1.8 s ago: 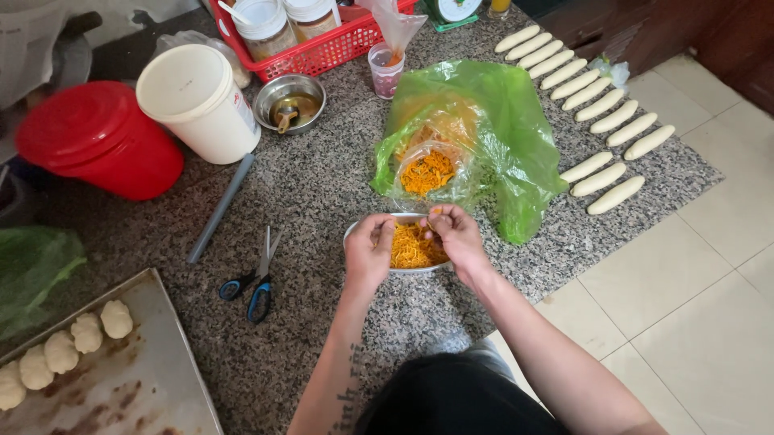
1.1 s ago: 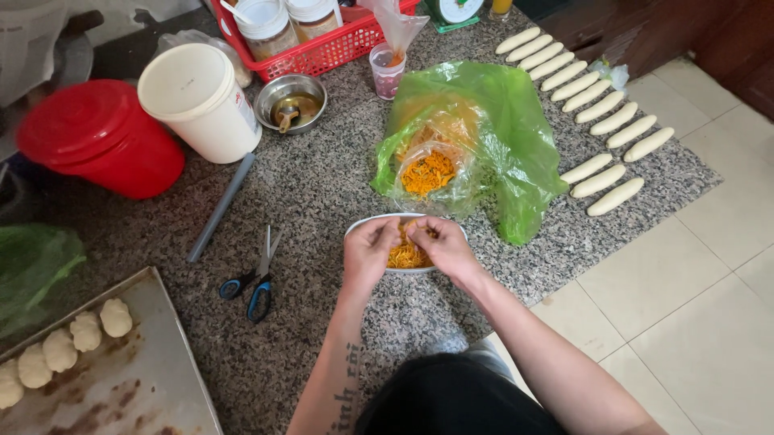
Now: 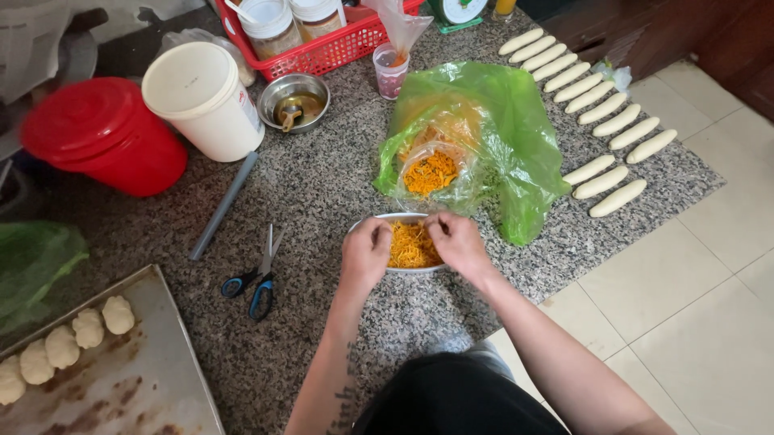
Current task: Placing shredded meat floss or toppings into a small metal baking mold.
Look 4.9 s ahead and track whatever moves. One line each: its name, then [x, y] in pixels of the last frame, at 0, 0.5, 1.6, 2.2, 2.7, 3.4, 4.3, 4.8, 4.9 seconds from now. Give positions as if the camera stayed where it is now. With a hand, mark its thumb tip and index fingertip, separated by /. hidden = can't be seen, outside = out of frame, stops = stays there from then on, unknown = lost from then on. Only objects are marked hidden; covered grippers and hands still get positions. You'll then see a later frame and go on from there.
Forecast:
left hand: [390, 232]/[393, 233] [394, 236]/[396, 228] [411, 238]/[409, 237] [403, 231]/[404, 230] [416, 235]/[417, 233] [402, 236]/[402, 234] [387, 236]/[384, 235] stops
right hand: [429, 228]/[423, 229] [431, 229]/[414, 221] [420, 234]/[413, 233] [428, 216]/[425, 219] [418, 225]/[417, 229] [410, 238]/[410, 240] [431, 229]/[422, 229] [417, 240]/[421, 242] [418, 229]/[417, 239]

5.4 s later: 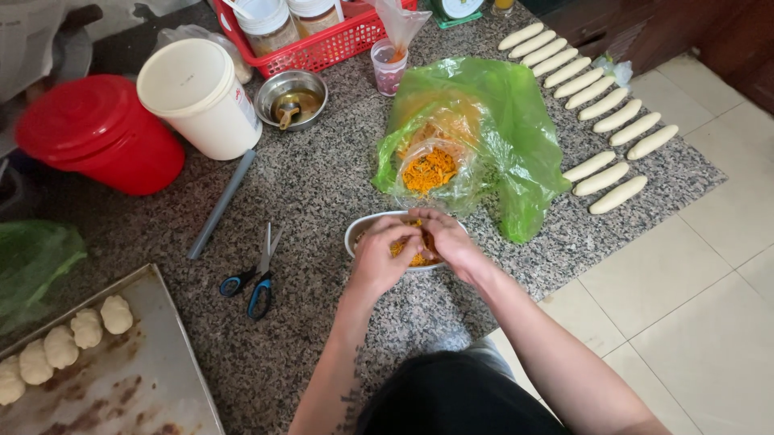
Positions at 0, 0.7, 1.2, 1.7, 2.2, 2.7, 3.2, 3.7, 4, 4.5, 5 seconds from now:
left hand: [417, 243]/[418, 237] [398, 228]/[396, 226] [395, 226]/[397, 227] [402, 238]/[398, 238] [393, 240]/[392, 237] [399, 245]/[394, 238] [405, 244]/[401, 242] [393, 235]/[396, 236] [392, 238]/[390, 229] [415, 245]/[415, 237] [404, 237]/[400, 232]
right hand: [428, 221]/[413, 214] [409, 226]/[406, 241] [407, 235]/[401, 240] [409, 241]/[410, 243] [418, 226]/[411, 224] [418, 226]/[413, 224] [412, 238]/[402, 235] [420, 221]/[412, 227] [424, 213]/[425, 221] [433, 210]/[411, 210] [418, 224]/[409, 213]

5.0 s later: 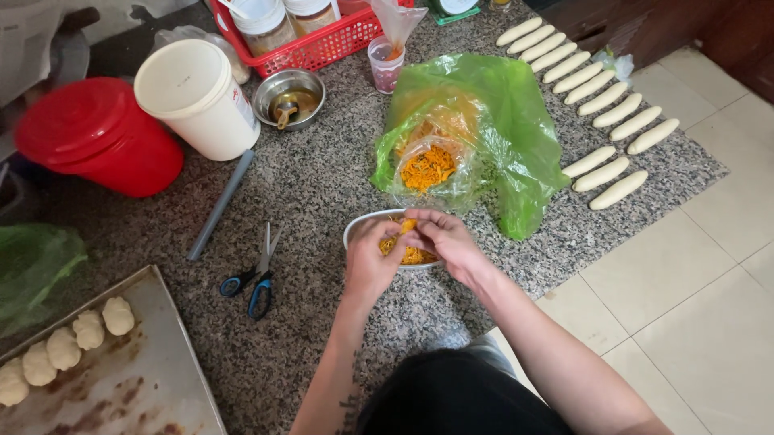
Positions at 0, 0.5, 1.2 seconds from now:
right hand: [418, 223]/[409, 212] [416, 230]/[410, 210] [428, 216]/[425, 207]

